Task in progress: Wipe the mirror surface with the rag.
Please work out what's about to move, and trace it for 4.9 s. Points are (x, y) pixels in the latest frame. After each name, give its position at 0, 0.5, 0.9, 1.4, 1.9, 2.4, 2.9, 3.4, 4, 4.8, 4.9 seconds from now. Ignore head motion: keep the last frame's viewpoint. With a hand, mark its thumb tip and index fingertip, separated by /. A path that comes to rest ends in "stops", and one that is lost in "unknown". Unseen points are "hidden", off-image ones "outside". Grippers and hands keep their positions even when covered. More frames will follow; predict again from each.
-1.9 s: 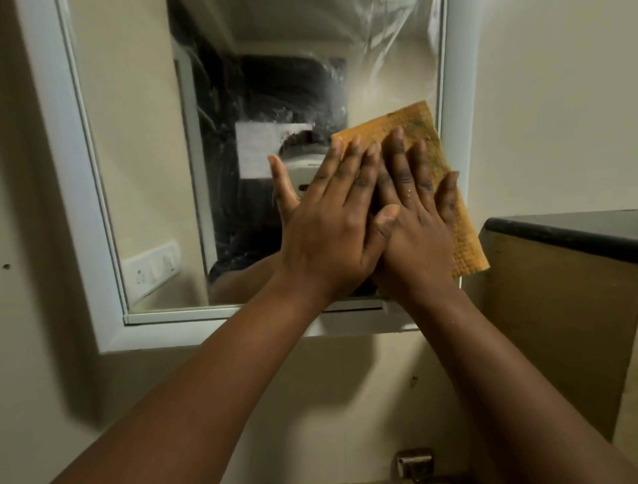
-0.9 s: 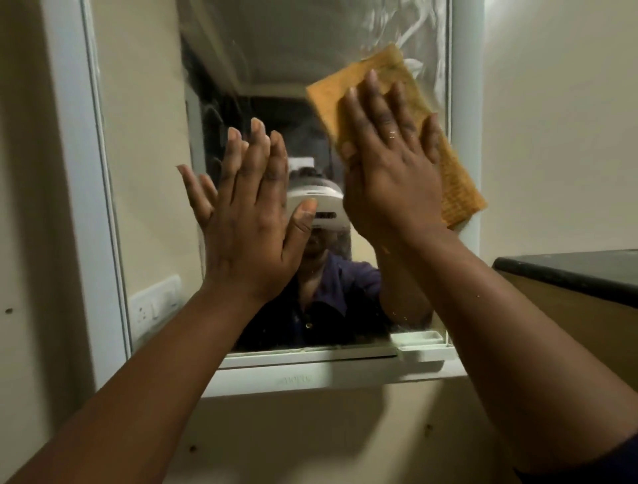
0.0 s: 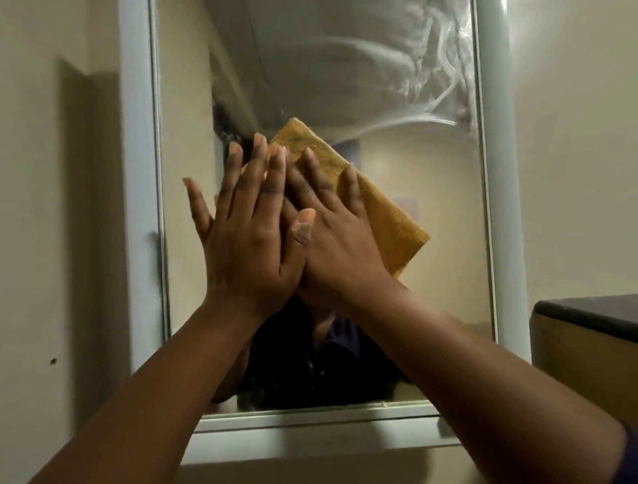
orange rag: (339, 205) (379, 154) (359, 221) (267, 151) (296, 166) (258, 98) (268, 66) (335, 43) (398, 56) (415, 51) (428, 52)
left hand: (307, 196)/(278, 145) (261, 189)/(227, 143) (226, 172)/(187, 119) (200, 165)/(163, 117) (192, 148)/(155, 99) (186, 88)/(149, 46) (189, 27)/outside (221, 0)/outside outside outside outside
right hand: (266, 233)/(266, 166) (326, 144)/(330, 91) (287, 220)/(297, 165) (191, 168)/(179, 108) (209, 164)/(217, 102) (177, 97)/(178, 36) (186, 65)/outside (277, 15)/outside (341, 20)/outside (360, 19)/outside (387, 9)/outside

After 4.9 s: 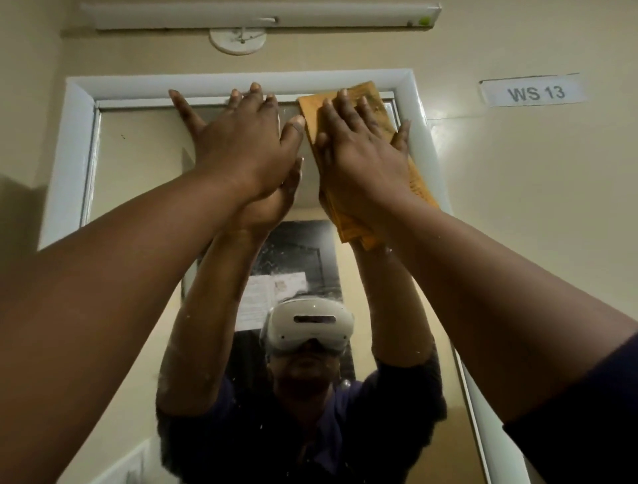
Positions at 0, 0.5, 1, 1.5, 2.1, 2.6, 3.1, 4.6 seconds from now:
orange rag: (367, 162) (408, 184) (370, 175) (405, 169) (427, 235) (413, 173) (443, 270) (436, 286)
left hand: (297, 116)/(272, 89) (298, 121)/(270, 89) (296, 119)/(273, 91) (292, 121)/(267, 92) (310, 130)/(276, 93) (364, 169)/(334, 121) (392, 223)/(360, 161) (362, 304)/(319, 228)
right hand: (322, 131)/(327, 91) (369, 150)/(381, 114) (309, 152)/(321, 106) (360, 134)/(375, 99) (373, 204)/(390, 156) (367, 143)/(382, 103) (392, 245)/(402, 187) (381, 259)/(395, 205)

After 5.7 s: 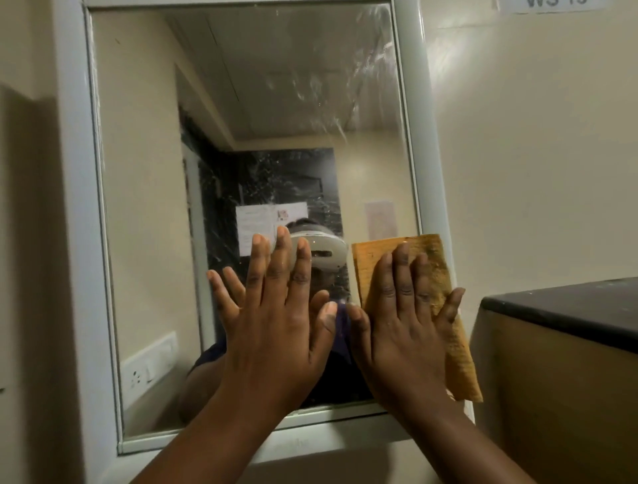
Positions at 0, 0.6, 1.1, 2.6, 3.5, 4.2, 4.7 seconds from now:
orange rag: (416, 317) (351, 343) (352, 375) (249, 357) (181, 424) (343, 442) (316, 436)
left hand: (326, 291)/(296, 235) (282, 319)/(256, 262) (266, 350)/(242, 289) (92, 369)/(72, 332) (94, 367)/(117, 342) (90, 367)/(108, 344) (91, 367)/(113, 355)
right hand: (356, 302)/(389, 250) (311, 339)/(336, 291) (312, 379)/(338, 325) (208, 351)/(213, 292) (126, 438)/(141, 368) (306, 450)/(318, 386) (297, 470)/(296, 404)

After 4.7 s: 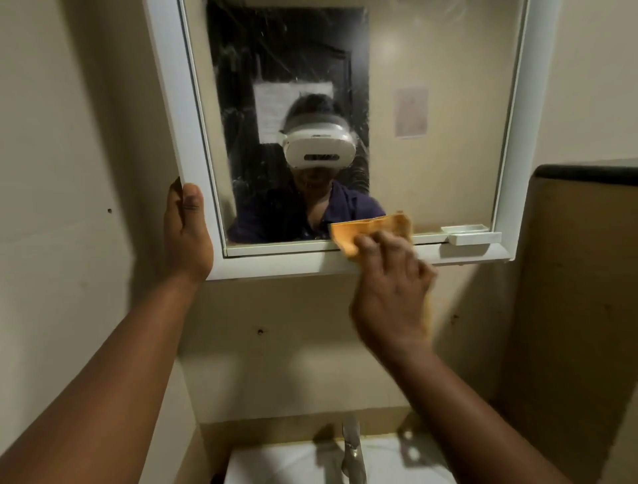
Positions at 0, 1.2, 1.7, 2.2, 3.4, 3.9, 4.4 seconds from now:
orange rag: (384, 254) hidden hidden (493, 270) (500, 244) (497, 237) (485, 237)

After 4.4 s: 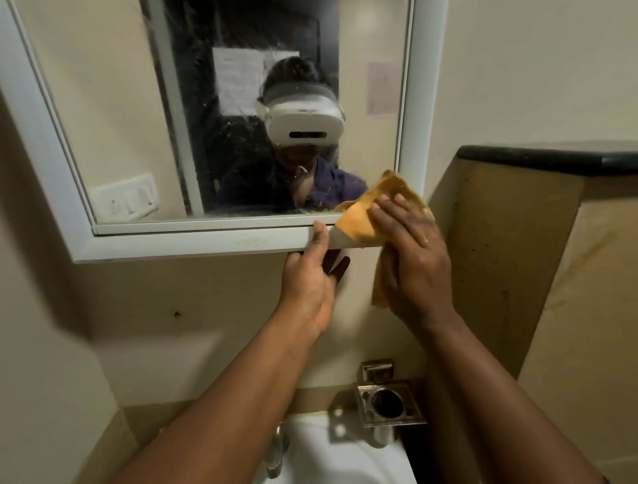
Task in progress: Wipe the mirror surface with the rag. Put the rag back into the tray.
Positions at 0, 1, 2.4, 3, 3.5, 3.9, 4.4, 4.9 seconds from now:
orange rag: (382, 220) (399, 168) outside outside outside outside outside outside
left hand: (323, 224)/(334, 227) (313, 234)/(309, 231) outside outside outside outside outside outside
right hand: (381, 235)/(373, 202) (393, 180)/(399, 133) (300, 453)/(245, 460) outside outside outside outside outside

